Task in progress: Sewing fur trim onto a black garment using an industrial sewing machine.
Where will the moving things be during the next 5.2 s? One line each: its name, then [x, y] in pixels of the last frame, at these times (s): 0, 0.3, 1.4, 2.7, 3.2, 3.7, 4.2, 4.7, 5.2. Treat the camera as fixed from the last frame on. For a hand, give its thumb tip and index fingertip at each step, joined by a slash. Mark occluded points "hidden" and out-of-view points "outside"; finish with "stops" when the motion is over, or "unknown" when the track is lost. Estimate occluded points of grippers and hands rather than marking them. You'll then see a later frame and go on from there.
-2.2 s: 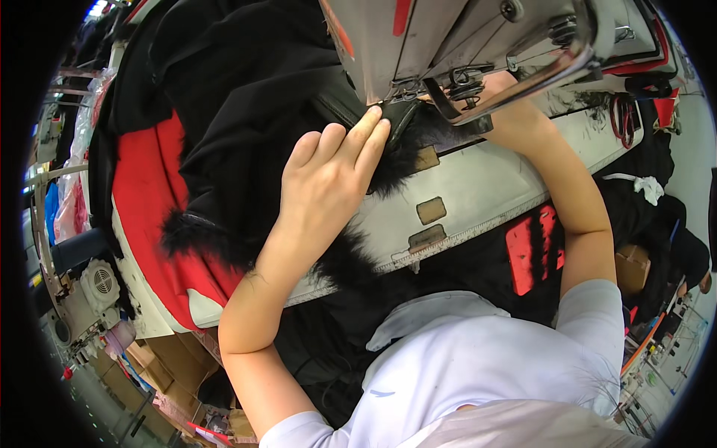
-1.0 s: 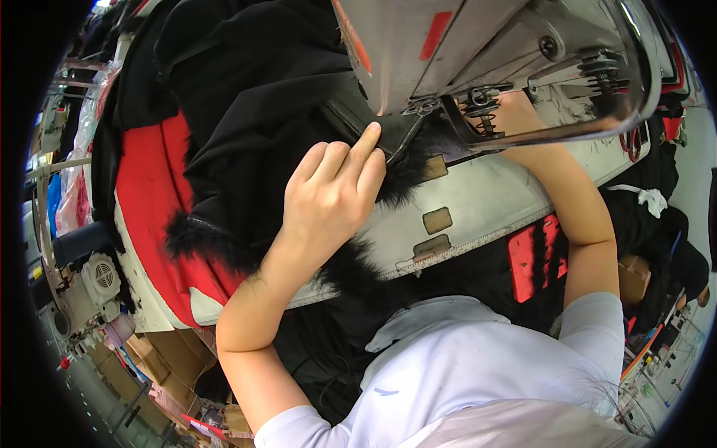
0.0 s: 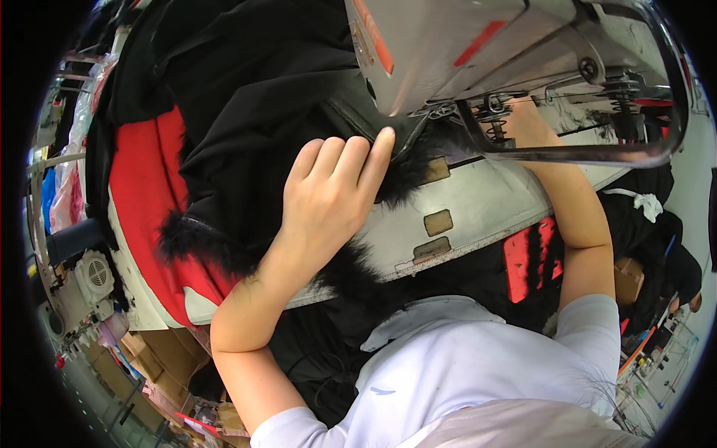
black garment with fur trim: [263, 110] [265, 106] [261, 103] [270, 99] [262, 95] [264, 93] [271, 92] [261, 84] [259, 90]
left hand: [360, 166]/[374, 143] [367, 158]/[380, 130] [361, 142]/[375, 117] [358, 150]/[371, 122] [357, 133]/[362, 126] [365, 161]/[386, 128] [378, 152]/[385, 121] [362, 132]/[373, 112] [367, 133]/[372, 114]
right hand: [478, 123]/[474, 120] [467, 125]/[472, 126] [466, 117]/[472, 117] [474, 100]/[480, 101] [471, 99]/[472, 98] [455, 104]/[453, 100] [459, 100]/[465, 101] [465, 97]/[467, 98] [466, 96]/[465, 95]

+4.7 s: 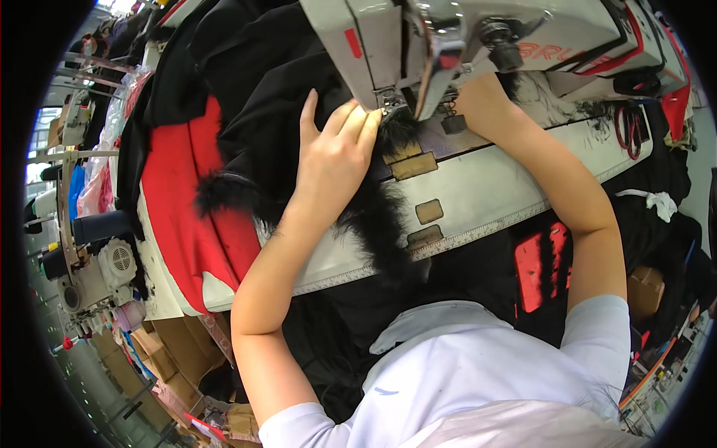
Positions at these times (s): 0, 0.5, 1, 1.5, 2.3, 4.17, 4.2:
black garment with fur trim: [278, 95] [277, 101] [282, 92] [291, 86] [295, 87] [300, 77] [300, 77]
left hand: [364, 135]/[372, 117] [367, 135]/[371, 119] [363, 144]/[365, 117] [372, 144]/[375, 119] stops
right hand: [457, 101]/[458, 101] [463, 102]/[463, 102] [455, 93]/[454, 91] [474, 87]/[470, 85] [481, 82]/[465, 64] [475, 84]/[457, 75] [476, 85]/[458, 75]

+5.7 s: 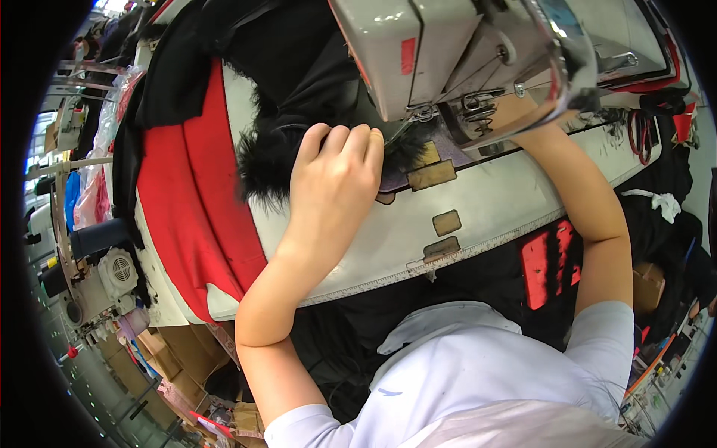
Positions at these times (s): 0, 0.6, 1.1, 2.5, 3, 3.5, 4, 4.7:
black garment with fur trim: [305, 76] [298, 77] [300, 77] [309, 68] [309, 64] [308, 67] [310, 78] [309, 62]
left hand: [362, 159]/[369, 136] [365, 165]/[373, 142] [372, 163]/[377, 136] [379, 149]/[389, 122] [383, 143]/[390, 125] [347, 156]/[353, 132] [382, 154]/[391, 136] [364, 136]/[383, 121]
right hand: [472, 103]/[471, 105] [470, 102]/[473, 103] [472, 92]/[469, 91] [475, 107]/[476, 107] [487, 108]/[487, 108] [477, 103]/[477, 103] [479, 91]/[462, 80] [466, 132]/[465, 124]

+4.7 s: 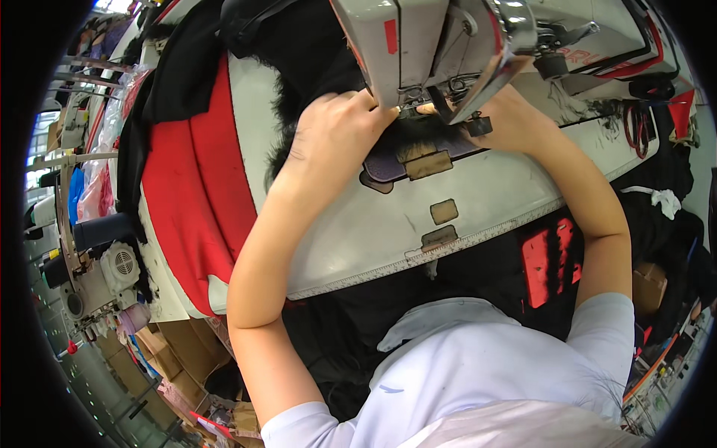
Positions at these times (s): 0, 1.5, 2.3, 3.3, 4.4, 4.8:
black garment with fur trim: [314, 58] [318, 61] [319, 64] [308, 75] [297, 75] [299, 63]
left hand: [365, 128]/[383, 115] [384, 148]/[392, 130] [384, 137]/[383, 127] [277, 159]/[286, 135] outside [360, 138]/[374, 110]
right hand: [464, 126]/[462, 117] [468, 116]/[472, 116] [476, 107]/[479, 109] [462, 96]/[463, 96] [469, 97]/[468, 98] [463, 110]/[461, 105]

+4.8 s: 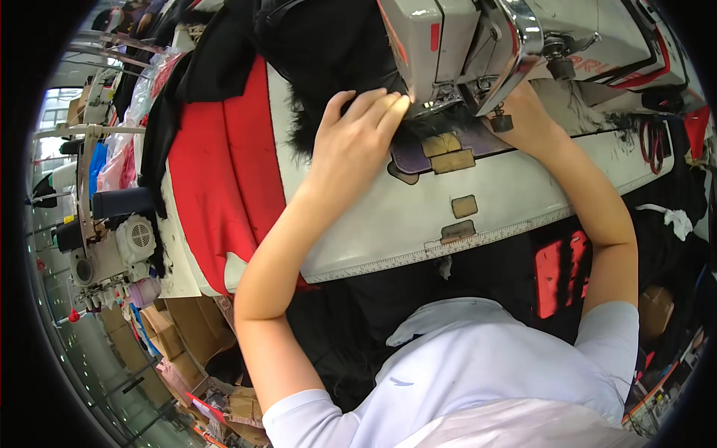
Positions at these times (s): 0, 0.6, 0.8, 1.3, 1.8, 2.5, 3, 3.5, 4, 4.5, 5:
black garment with fur trim: [336, 58] [342, 58] [343, 57] [341, 56] [341, 55] [338, 50] [341, 53] [342, 66] [341, 67] [343, 71] [343, 63]
left hand: [390, 133]/[405, 108] [389, 135]/[401, 109] [378, 131]/[395, 106] [399, 129]/[409, 116] [396, 127]/[403, 115] [394, 127]/[402, 119] [400, 131]/[405, 126] [407, 134]/[402, 137] [404, 151]/[404, 147] [407, 157]/[422, 133] [412, 139]/[417, 122]
right hand: [486, 115]/[485, 110] [490, 122]/[474, 111] [490, 121]/[475, 109] [490, 115]/[487, 111] [486, 124]/[486, 124] [483, 129]/[486, 128] [483, 129]/[487, 124] [477, 125]/[475, 114] [477, 126]/[472, 118] [489, 134]/[483, 125] [492, 126]/[491, 123]

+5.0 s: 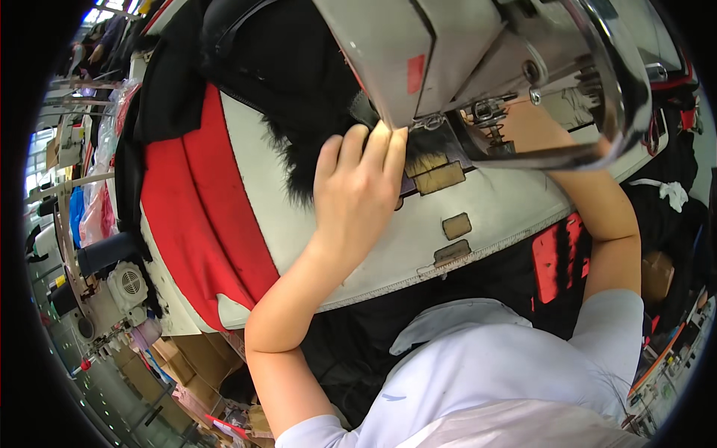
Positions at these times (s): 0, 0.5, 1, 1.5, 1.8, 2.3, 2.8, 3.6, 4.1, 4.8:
black garment with fur trim: [297, 84] [311, 138] [324, 129] stops
long black fur strip: hidden hidden [551, 246] [440, 322] [466, 308] [499, 286] [423, 303] [433, 318] [472, 287] [430, 310]
left hand: [390, 157]/[394, 137] [364, 154]/[384, 118] [396, 202]/[412, 185] [350, 351]/[337, 309] [151, 277]/[131, 241] [390, 276]/[395, 268] [427, 337]/[417, 336] [390, 349]/[389, 345] [502, 240]/[524, 239] [447, 284]/[462, 269]
right hand: [480, 129]/[478, 126] [562, 135]/[550, 113] [544, 258]/[552, 255] [449, 345]/[454, 314] [539, 288]/[539, 278] [547, 304]/[532, 292] [483, 303]/[441, 281] [488, 252]/[476, 259] [468, 336]/[472, 328] [641, 122]/[643, 122]

